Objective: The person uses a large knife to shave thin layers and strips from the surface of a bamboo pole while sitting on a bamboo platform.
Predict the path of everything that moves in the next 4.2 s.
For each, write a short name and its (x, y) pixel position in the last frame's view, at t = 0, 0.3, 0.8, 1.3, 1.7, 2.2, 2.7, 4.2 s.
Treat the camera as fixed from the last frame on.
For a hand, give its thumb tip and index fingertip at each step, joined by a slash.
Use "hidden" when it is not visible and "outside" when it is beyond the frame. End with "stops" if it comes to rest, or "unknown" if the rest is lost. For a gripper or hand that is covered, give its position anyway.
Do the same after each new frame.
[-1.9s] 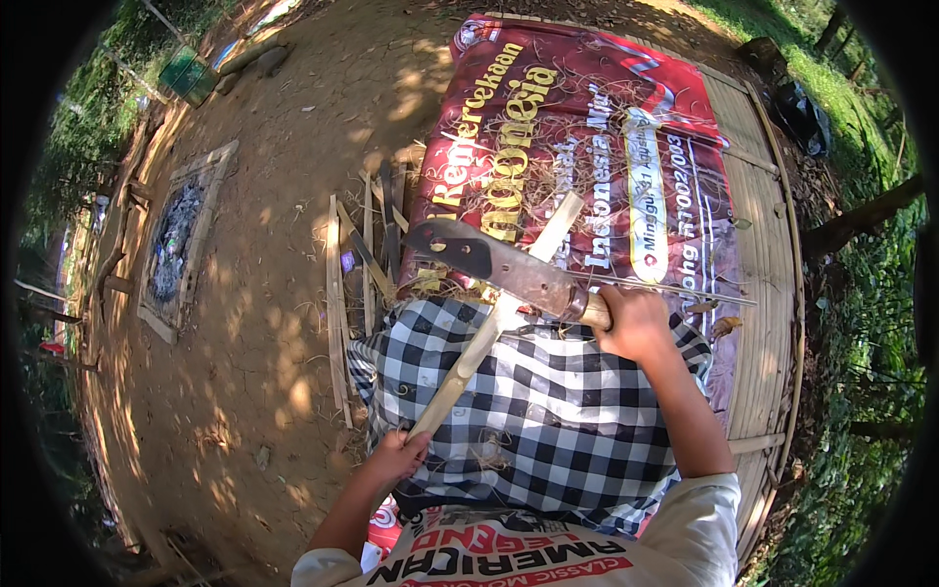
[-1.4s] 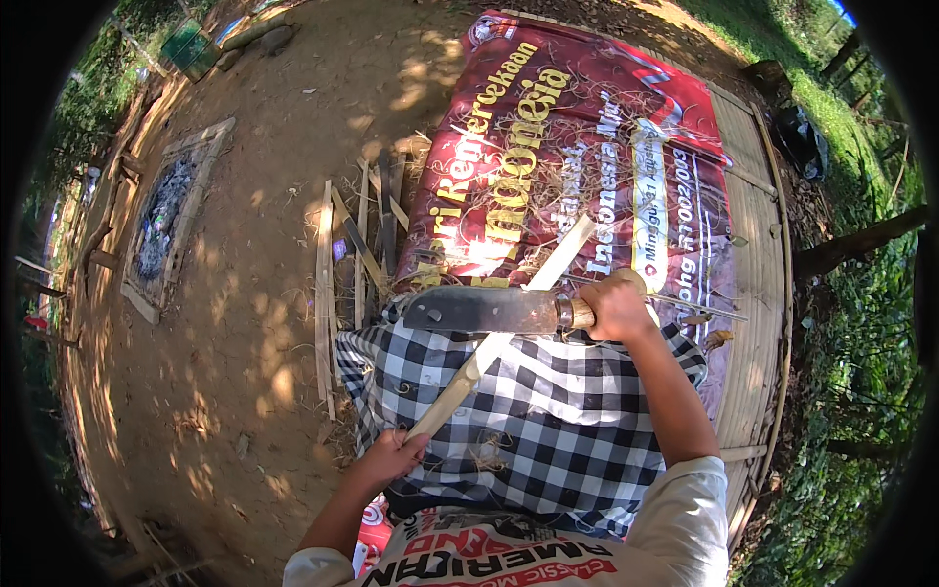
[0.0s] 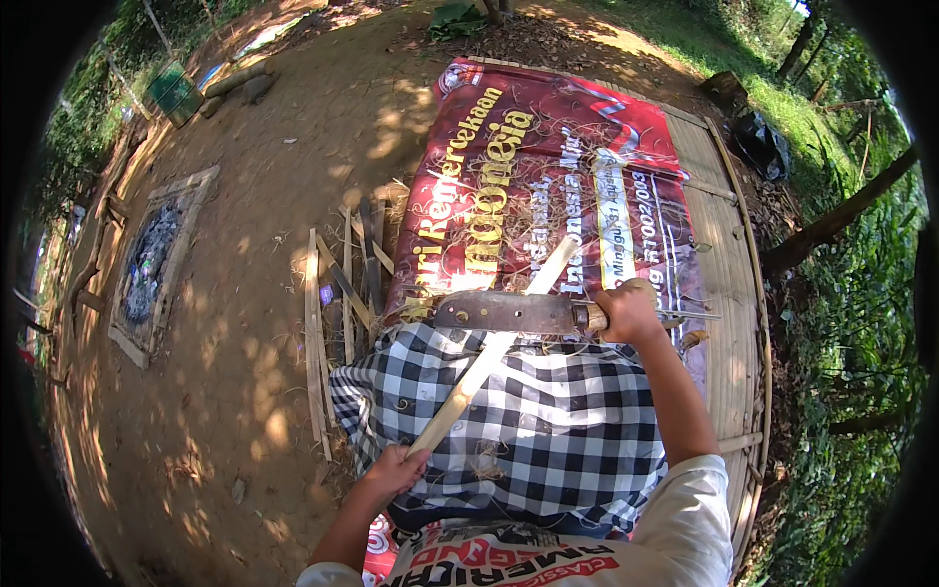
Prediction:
large knife with wooden handle: (533, 313) (518, 303) (529, 284) (521, 280) (523, 284) (521, 305) (543, 297) (501, 287)
long bamboo strip: (484, 364) (475, 361) (474, 360) (470, 361) (476, 361) (472, 363) (471, 357) (450, 358)
left hand: (428, 450)/(419, 471) (428, 450)/(419, 471) (428, 448)/(419, 469) (423, 450)/(415, 471) (425, 449)/(417, 469) (423, 455)/(416, 474) (421, 452)/(412, 473) (405, 451)/(394, 475)
right hand: (599, 324)/(602, 304) (585, 341)/(590, 321) (595, 327)/(596, 310) (592, 323)/(592, 306) (589, 331)/(592, 312) (596, 336)/(601, 314) (614, 321)/(616, 305) (565, 319)/(570, 302)

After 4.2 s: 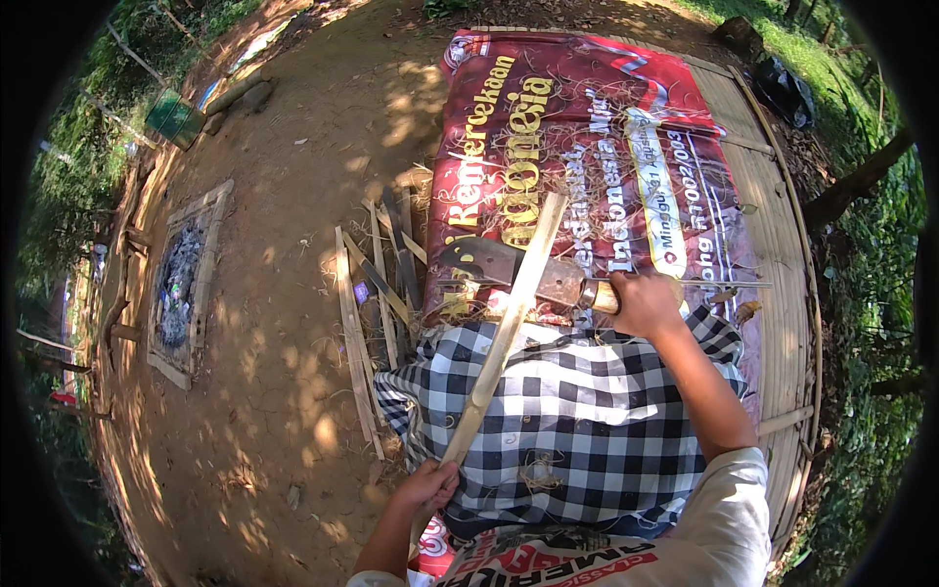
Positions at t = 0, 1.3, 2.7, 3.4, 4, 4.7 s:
large knife with wooden handle: (544, 277) (507, 358) (503, 328) (561, 298) (521, 315) (568, 254)
long bamboo strip: (496, 357) (502, 364) (503, 362) (512, 363) (512, 360) (516, 354)
right hand: (617, 308)/(621, 288) (588, 338)/(589, 325) (589, 320)/(584, 301) (641, 290)/(639, 267) (609, 312)/(603, 294) (634, 268)/(642, 248)

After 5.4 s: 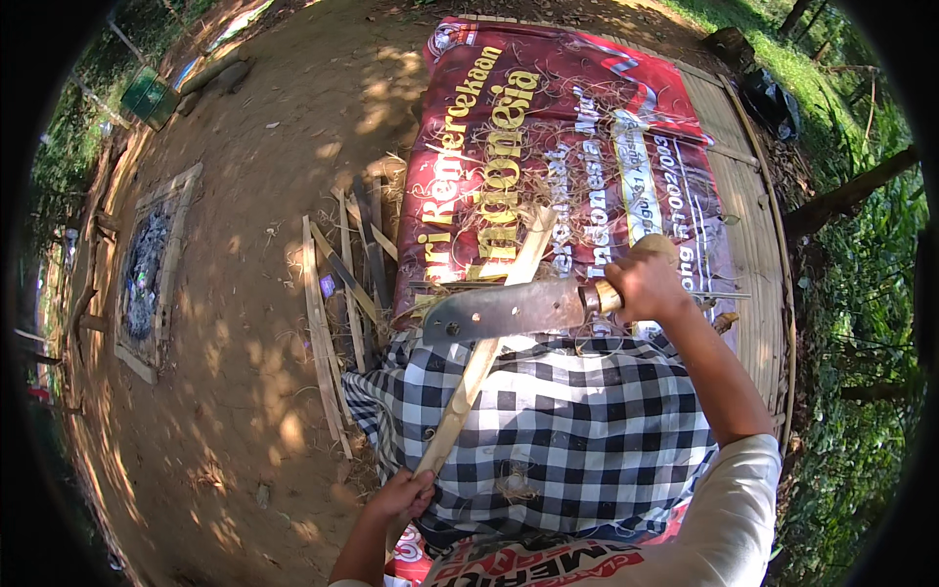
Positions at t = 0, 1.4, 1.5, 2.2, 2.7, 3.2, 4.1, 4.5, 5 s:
large knife with wooden handle: (537, 307) (638, 355) (634, 355) (632, 373) (660, 347) (641, 344) (609, 362) (594, 371) (596, 366)
long bamboo strip: (475, 370) (462, 407) (462, 409) (493, 438) (496, 420) (501, 406) (499, 404) (493, 401) (486, 401)
left hand: (431, 471)/(421, 496) (435, 487)/(404, 486) (435, 487)/(403, 481) (438, 478)/(412, 476) (432, 475)/(414, 477) (423, 469)/(407, 475) (421, 470)/(406, 476) (420, 469)/(406, 471) (418, 467)/(398, 479)
right hand: (621, 283)/(621, 267) (639, 451)/(627, 438) (635, 451)/(622, 439) (639, 451)/(630, 417) (649, 433)/(651, 418) (628, 432)/(639, 427) (613, 450)/(620, 442) (600, 460)/(607, 452) (597, 454)/(603, 447)

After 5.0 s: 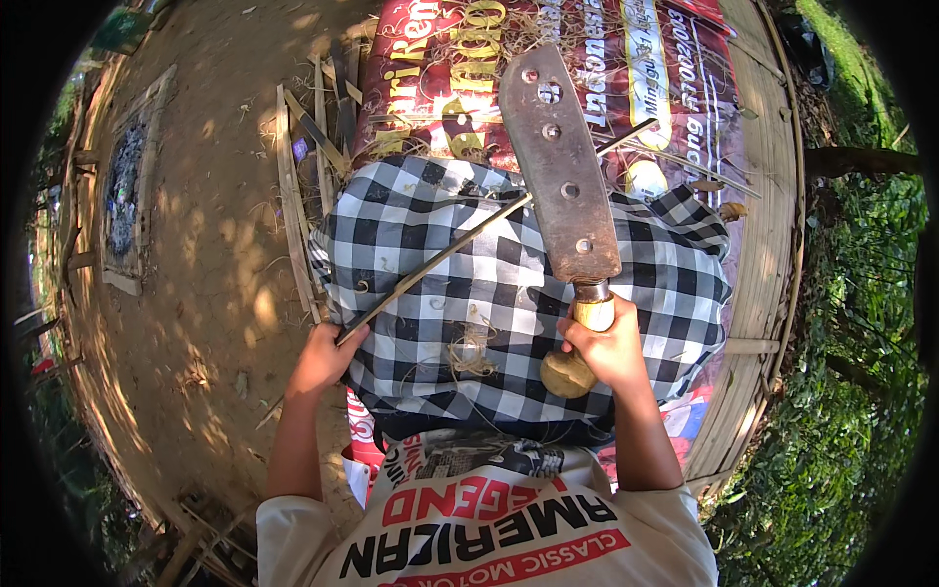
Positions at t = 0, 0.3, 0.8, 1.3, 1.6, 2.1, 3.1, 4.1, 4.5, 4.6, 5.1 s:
large knife with wooden handle: (572, 208) (611, 188) (547, 212) (545, 219) (555, 213) (568, 216) (572, 208) (502, 238) (569, 202) (576, 189) (500, 243)
long bamboo strip: (446, 252) (452, 242) (438, 252) (434, 256) (438, 251) (438, 249) (434, 248) (422, 254) (430, 247) (429, 248) (425, 253)
right hand: (568, 322)/(576, 314) (580, 312)/(589, 307) (552, 325)/(561, 316) (555, 336)/(563, 325) (562, 330)/(569, 323) (572, 343)/(577, 331) (565, 329)/(569, 321) (526, 355)/(531, 346) (563, 330)/(564, 318) (563, 319)/(566, 310) (533, 355)/(534, 342)

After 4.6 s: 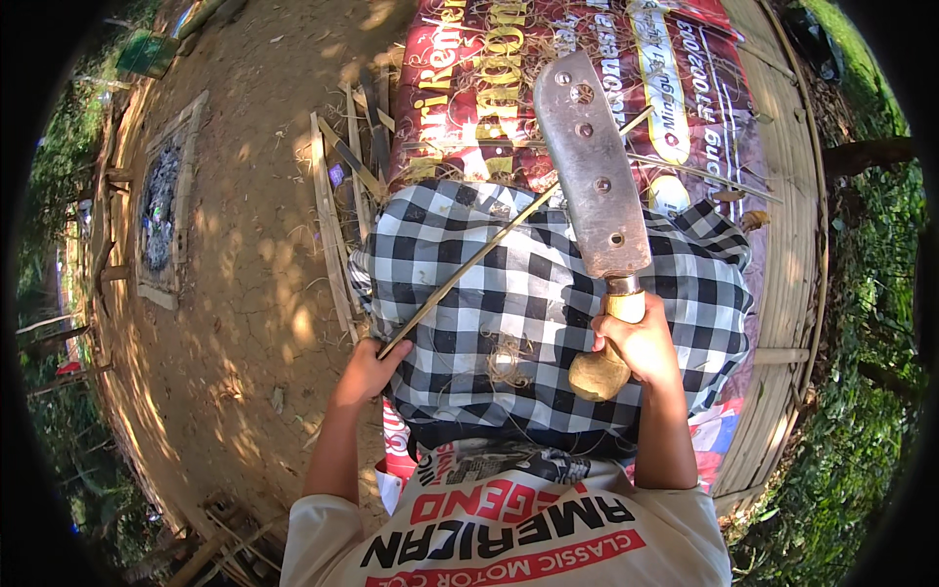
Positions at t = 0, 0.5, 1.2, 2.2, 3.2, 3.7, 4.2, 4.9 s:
large knife with wooden handle: (603, 207) (534, 259) (531, 258) (558, 237) (514, 270) (571, 226) (501, 283) (497, 284)
long bamboo strip: (467, 266) (463, 270) (465, 277) (474, 271) (470, 278) (472, 273) (461, 282) (459, 286)
left hand: (407, 344)/(391, 356) (409, 344)/(395, 354) (415, 343)/(405, 344) (418, 341)/(402, 348) stops
right hand: (593, 331)/(596, 322) (565, 365)/(565, 352) (560, 371)/(561, 358) (574, 357)/(575, 348) (556, 366)/(556, 360) (573, 350)/(574, 339) (545, 388)/(543, 371) (541, 385)/(538, 370)

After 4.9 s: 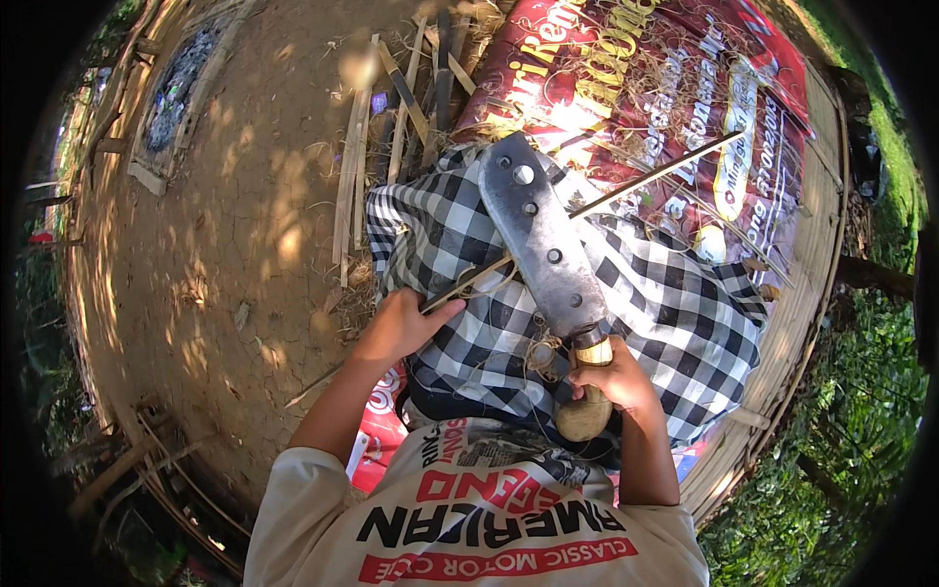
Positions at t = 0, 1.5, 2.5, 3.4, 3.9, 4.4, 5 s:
large knife with wooden handle: (558, 271) (540, 276) (546, 275) (542, 285) (578, 267) (537, 293) (712, 251)
long bamboo strip: (506, 258) (504, 257) (504, 255) (501, 258) (507, 246) (501, 254) (492, 73)
left hand: (458, 306)/(413, 314) (460, 305)/(416, 313) (466, 302)/(421, 313) (465, 303)/(423, 311) (466, 303)/(421, 312) (464, 305)/(421, 313) (455, 177)/(418, 202)
right hand: (574, 382)/(573, 367) (564, 386)/(562, 373) (569, 380)/(571, 371) (570, 385)/(573, 376) (581, 382)/(581, 366) (571, 398)/(565, 383) (643, 363)/(650, 350)

